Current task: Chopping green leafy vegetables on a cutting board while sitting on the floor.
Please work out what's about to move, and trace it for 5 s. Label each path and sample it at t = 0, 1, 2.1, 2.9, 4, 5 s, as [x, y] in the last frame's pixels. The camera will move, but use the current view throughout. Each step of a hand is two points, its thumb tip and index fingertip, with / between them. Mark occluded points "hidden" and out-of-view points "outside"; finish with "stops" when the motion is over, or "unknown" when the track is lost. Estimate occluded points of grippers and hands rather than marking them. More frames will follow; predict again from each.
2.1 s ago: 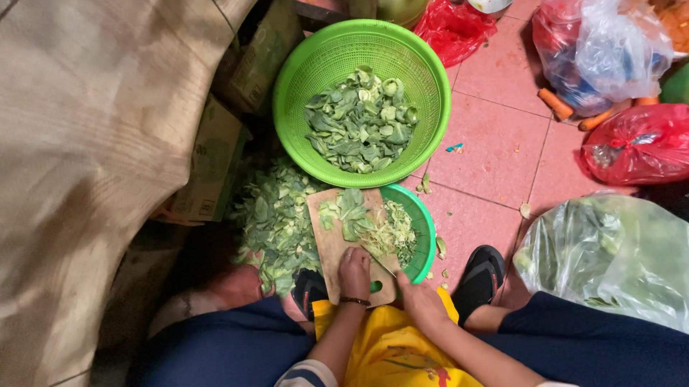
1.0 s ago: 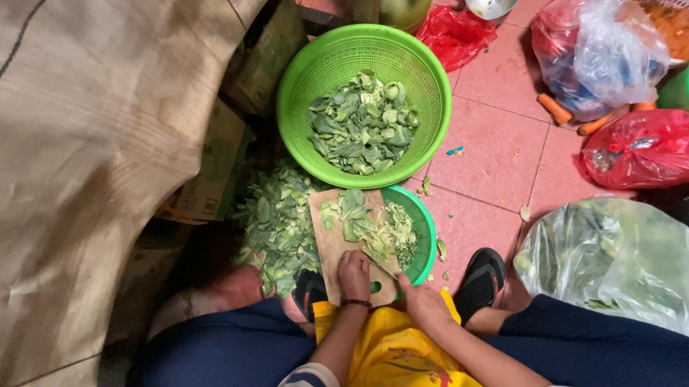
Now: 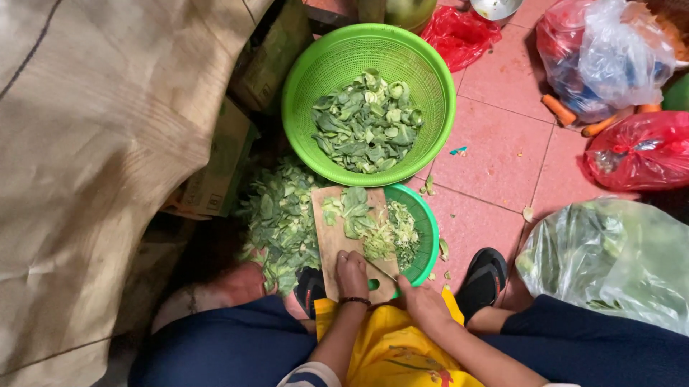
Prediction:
red-handled kitchen knife: [389, 274] [371, 284] [386, 239] [363, 239] [378, 236] [379, 239]
bunch of green leaves: [351, 210] [345, 208] [366, 254] [365, 250] [361, 242] [364, 249]
clump of shredded greens: [378, 241] [402, 226] stops
left hand: [361, 262]/[360, 261] [350, 236]/[370, 223] [367, 255]/[366, 247] [351, 246]/[353, 241] [356, 232]/[357, 231] [352, 241]/[358, 234]
right hand: [413, 299]/[402, 279] [386, 294]/[386, 289] [369, 247]/[375, 241] [365, 258]/[370, 244] [367, 239]/[371, 245] [366, 242]/[366, 242]

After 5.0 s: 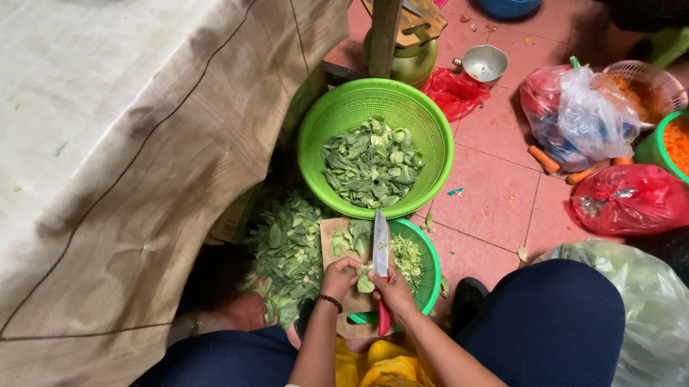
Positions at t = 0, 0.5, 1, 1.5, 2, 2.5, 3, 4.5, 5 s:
red-handled kitchen knife: [381, 269] [385, 269] [388, 268] [386, 267] [387, 265] [371, 256] [379, 260] [405, 258] [387, 256]
bunch of green leaves: [365, 278] [369, 282] [371, 281] [369, 278] [374, 282] [365, 282] [370, 287] [390, 274] [371, 275]
left hand: [353, 270]/[358, 264] [364, 275]/[359, 268] [354, 252]/[359, 239] [359, 275]/[367, 267] [347, 249]/[340, 243] [357, 266]/[352, 253] [364, 272]/[358, 256] [356, 240]/[358, 233] [337, 256]/[338, 254]
right hand: [369, 271]/[369, 272] [372, 274]/[373, 274] [375, 271]/[375, 270] [375, 269]/[372, 263] [378, 272]/[379, 268] [366, 274]/[372, 269] [370, 277]/[373, 268] [397, 265]/[397, 262] [378, 262]/[381, 260]

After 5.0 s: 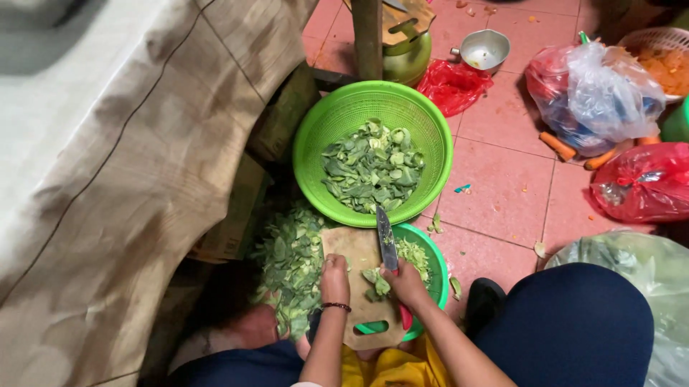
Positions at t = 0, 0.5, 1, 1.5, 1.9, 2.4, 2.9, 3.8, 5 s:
red-handled kitchen knife: [391, 262] [372, 266] [377, 268] [375, 271] [382, 268] [397, 264] [400, 283] stops
bunch of green leaves: [376, 283] [363, 285] [360, 286] [367, 293] [367, 290] [378, 271] [383, 266] [376, 265] [374, 261]
left hand: [342, 265]/[343, 262] [343, 264]/[335, 264] [350, 272]/[343, 271] [360, 279]/[359, 272] [360, 273]/[367, 269] [365, 273]/[366, 255] [380, 278]/[372, 259] [378, 275]/[376, 269] [374, 274]/[371, 267]
right hand: [381, 270]/[386, 267] [366, 283]/[370, 274] [368, 275]/[363, 269] [366, 286]/[367, 284] [370, 278]/[367, 270] [395, 270]/[395, 270] [414, 306]/[414, 294] [418, 313]/[415, 302] [417, 308]/[411, 294]

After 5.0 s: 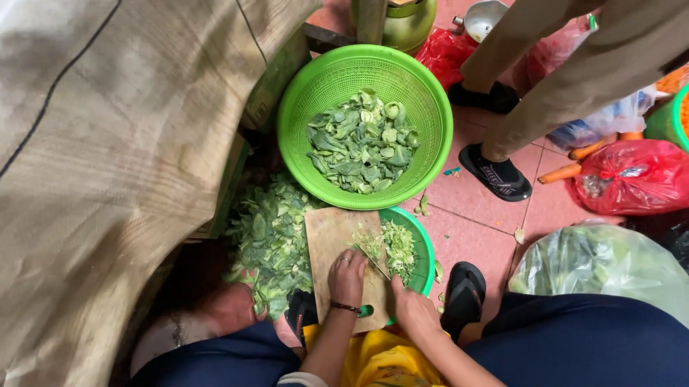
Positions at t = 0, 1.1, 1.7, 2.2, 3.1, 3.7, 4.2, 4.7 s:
bunch of green leaves: [364, 248] [361, 253] [366, 253] [363, 255] [358, 254] [358, 251] [352, 254] [351, 254]
right hand: [405, 298]/[399, 283] [396, 289]/[392, 275] [411, 302]/[407, 291] [405, 295]/[400, 283] [402, 301]/[398, 282] [396, 292]/[392, 279] [391, 292]/[385, 277] [399, 302]/[393, 285]

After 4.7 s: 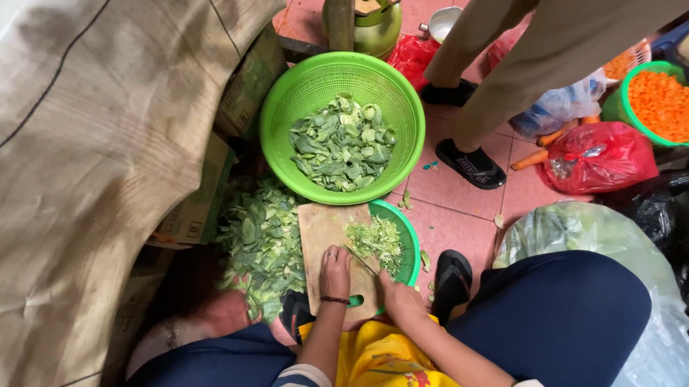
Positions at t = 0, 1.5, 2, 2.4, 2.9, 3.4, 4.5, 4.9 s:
red-handled kitchen knife: [372, 271] [364, 267] [363, 265] [361, 270] [361, 272] [359, 266] [373, 264] [373, 264]
bunch of green leaves: [344, 248] [340, 256] [336, 256] [333, 255] [333, 259] [350, 242] stops
left hand: [349, 256]/[346, 253] [347, 263]/[344, 260] [345, 262]/[345, 258] [344, 263]/[344, 260] [340, 266]/[339, 261] [338, 260]/[339, 256] [321, 260]/[319, 259] [317, 269]/[312, 269]
right hand: [394, 291]/[387, 276] [381, 281]/[377, 273] [382, 283]/[378, 275] [379, 286]/[377, 281] [376, 287]/[374, 281] [362, 282]/[370, 265] [617, 292]/[646, 281] [578, 269]/[594, 261]

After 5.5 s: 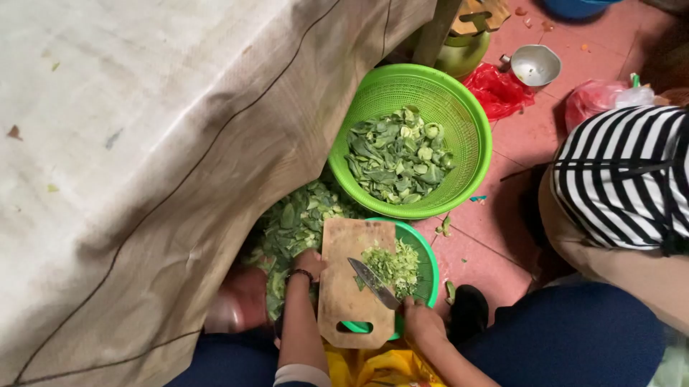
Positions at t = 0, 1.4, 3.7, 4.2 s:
red-handled kitchen knife: [389, 299] [404, 295] hidden hidden
wooden cutting board: [357, 281] [353, 267] [326, 233] [326, 233]
handful of uncut greens: hidden hidden [368, 130] [359, 163]
left hand: [327, 262]/[319, 263] [329, 244]/[325, 244] [376, 142]/[369, 119] [361, 169]/[364, 155]

